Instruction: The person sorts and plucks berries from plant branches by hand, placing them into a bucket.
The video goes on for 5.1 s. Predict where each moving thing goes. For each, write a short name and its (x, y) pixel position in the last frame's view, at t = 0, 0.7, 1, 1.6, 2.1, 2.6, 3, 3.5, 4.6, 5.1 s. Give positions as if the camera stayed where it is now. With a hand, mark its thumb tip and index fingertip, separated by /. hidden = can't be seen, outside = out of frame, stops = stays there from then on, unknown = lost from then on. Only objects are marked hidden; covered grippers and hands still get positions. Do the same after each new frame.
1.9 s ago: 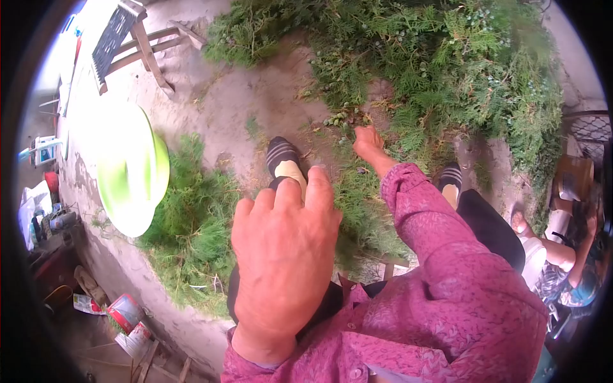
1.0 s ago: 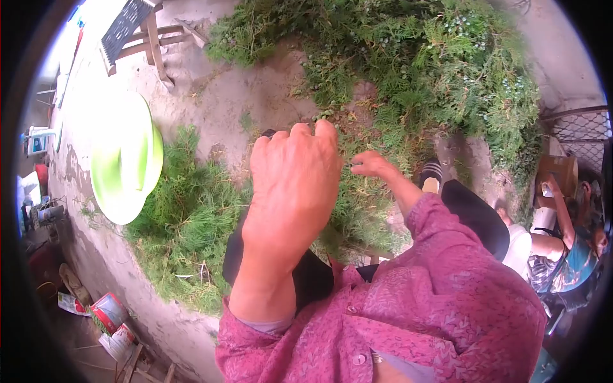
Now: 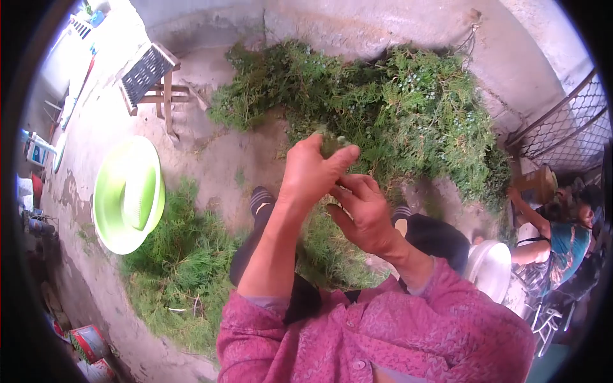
small cypress sprig with berries: (330, 145) (361, 154) (377, 158) (391, 190) (368, 243) hidden hidden hidden hidden hidden
handful of green berries: hidden hidden hidden hidden hidden hidden hidden hidden (320, 177) (335, 174)
left hand: (350, 149)/(333, 153) (370, 151)/(370, 153) (387, 165)/(385, 167) (400, 193)/(398, 197) (360, 248)/(360, 245) (357, 252)/(356, 249) (360, 245)/(360, 241) (356, 228)/(358, 213) (339, 206)/(338, 189) (342, 206)/(343, 188)
right hand: (335, 207)/(332, 185) (379, 158)/(380, 143) (392, 170)/(391, 166) (407, 168)/(401, 170) (413, 159)/(408, 156) (502, 253)/(506, 251) (442, 189)/(445, 177) (306, 178)/(304, 168) (324, 167)/(319, 173) (329, 176)/(329, 174)

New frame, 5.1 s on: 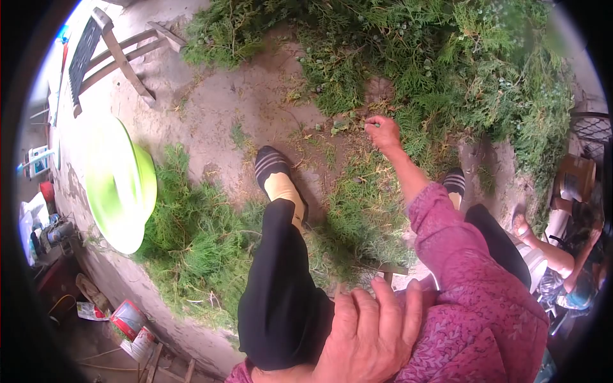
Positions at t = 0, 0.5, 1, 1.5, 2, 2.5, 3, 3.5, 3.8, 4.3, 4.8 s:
handful of green berries: (374, 124) (371, 126) (367, 127) (376, 130) (385, 133) (395, 137) (366, 116) (377, 146) (394, 142) (412, 126) (405, 124)
left hand: (402, 316)/(412, 282) (405, 313)/(416, 278) (405, 306)/(420, 272) (415, 305)/(434, 270) (413, 298)/(427, 265) (415, 302)/(433, 269) (406, 300)/(422, 268) (395, 304)/(408, 271) (403, 303)/(418, 271) (406, 299)/(422, 264) (406, 301)/(423, 267)
right hand: (366, 127)/(367, 122) (375, 134)/(375, 133) (362, 132)/(365, 127) (393, 116)/(394, 113) (390, 115)/(397, 115) (400, 123)/(390, 124) (357, 117)/(360, 113) (373, 132)/(369, 137) (392, 128)/(387, 129) (408, 129)/(413, 124) (400, 128)/(407, 122)

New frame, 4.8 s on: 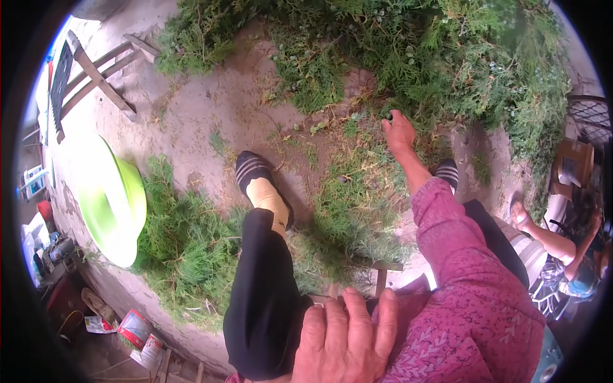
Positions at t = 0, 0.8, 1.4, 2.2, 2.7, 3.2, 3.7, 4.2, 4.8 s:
handful of green berries: (389, 117) (475, 280) (501, 303) hidden hidden hidden hidden hidden hidden
left hand: (376, 326)/(392, 295) (448, 344)/(492, 324) (504, 319)/(513, 315) (415, 297)/(411, 283) (419, 300)/(417, 295) (408, 297)/(415, 275) (419, 294)/(422, 273) (412, 293)/(419, 271) (414, 296)/(415, 272)
right hand: (384, 121)/(391, 114) (488, 268)/(474, 275) (521, 289)/(515, 285) (548, 276)/(554, 269) (483, 203)/(480, 184) (411, 144)/(408, 134) (403, 201)/(399, 191) (398, 137)/(396, 132) (426, 126)/(424, 131)

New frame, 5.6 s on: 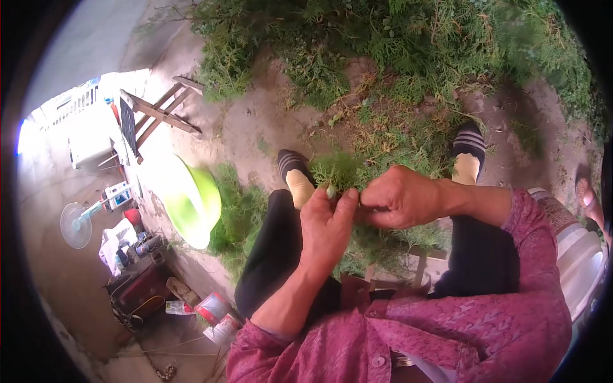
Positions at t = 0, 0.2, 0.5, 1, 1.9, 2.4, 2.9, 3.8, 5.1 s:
small leafy cypress sprig: (337, 174) (351, 174) (363, 180) (381, 188) hidden hidden hidden hidden hidden
leafy cypress sprig with berries: hidden hidden hidden (409, 86) (385, 192) (346, 172) (349, 185) (377, 176) hidden
left hand: (356, 193)/(349, 182) (362, 201)/(359, 204) (373, 213)/(371, 221) (373, 249)/(373, 219) (365, 210)/(355, 167) (351, 191)/(354, 188) (358, 207)/(362, 211) (371, 255)/(370, 219) (349, 268)/(348, 234)
right hand: (369, 219)/(376, 208) (375, 209)/(376, 191) (368, 201)/(368, 191) (413, 88)/(415, 85) (365, 171)/(366, 180) (376, 153)/(374, 158) (366, 205)/(360, 181) (404, 89)/(405, 88) (361, 108)/(363, 109)

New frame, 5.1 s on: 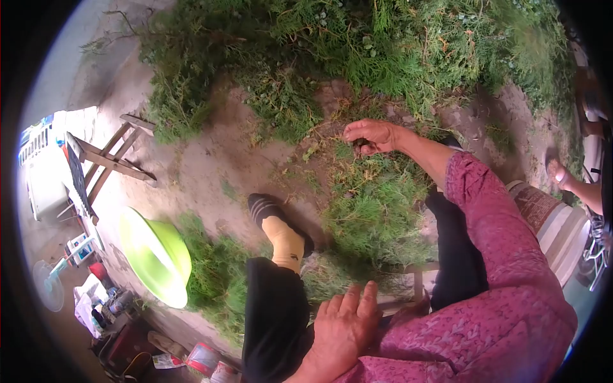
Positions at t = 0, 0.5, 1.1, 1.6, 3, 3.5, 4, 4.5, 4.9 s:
tiny cypress sprig: hidden (340, 263) (335, 283) (324, 291) hidden hidden hidden hidden hidden
handful of green berries: (361, 144) (347, 166) (319, 212) hidden (289, 151) (292, 168) (356, 374) hidden hidden
left hand: (377, 317)/(370, 285) (349, 306)/(309, 268) (335, 304)/(340, 299) (326, 304)/(332, 300) (354, 319)/(340, 292) (352, 334)/(334, 315) outside outside outside
right hand: (345, 139)/(346, 140) (325, 238)/(322, 243) (295, 213)/(294, 223) (305, 280)/(302, 286) (287, 157)/(286, 154) (276, 163)/(276, 163) outside/(318, 364) unknown

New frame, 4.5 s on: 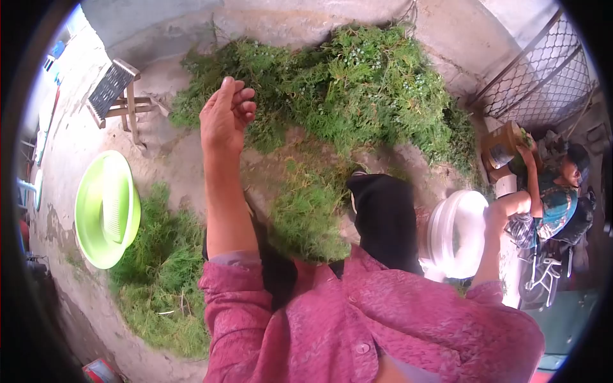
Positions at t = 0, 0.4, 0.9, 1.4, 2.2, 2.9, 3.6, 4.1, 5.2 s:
large cypress branch: (209, 81) (209, 81) (209, 81) (209, 81) (208, 83) (254, 109) (290, 91) stops
short bushy cypress branch: (187, 111) (187, 111) (187, 111) (187, 111) (187, 111) (187, 111) (186, 103) (258, 116) (277, 109)
left hand: (227, 80)/(240, 84) (291, 104)/(295, 109) (327, 154)/(326, 134) (284, 132)/(278, 116) (222, 116)/(215, 105) (225, 122)/(217, 111) (201, 128)/(195, 121) (207, 127)/(203, 118) (237, 149)/(233, 133)
right hand: (490, 205)/(494, 203) (442, 174)/(445, 167) (294, 132)/(283, 124) (275, 125)/(271, 124) (189, 114)/(185, 95) (303, 128)/(303, 122) (185, 120)/(178, 114) (266, 122)/(265, 120) (265, 135)/(263, 128)

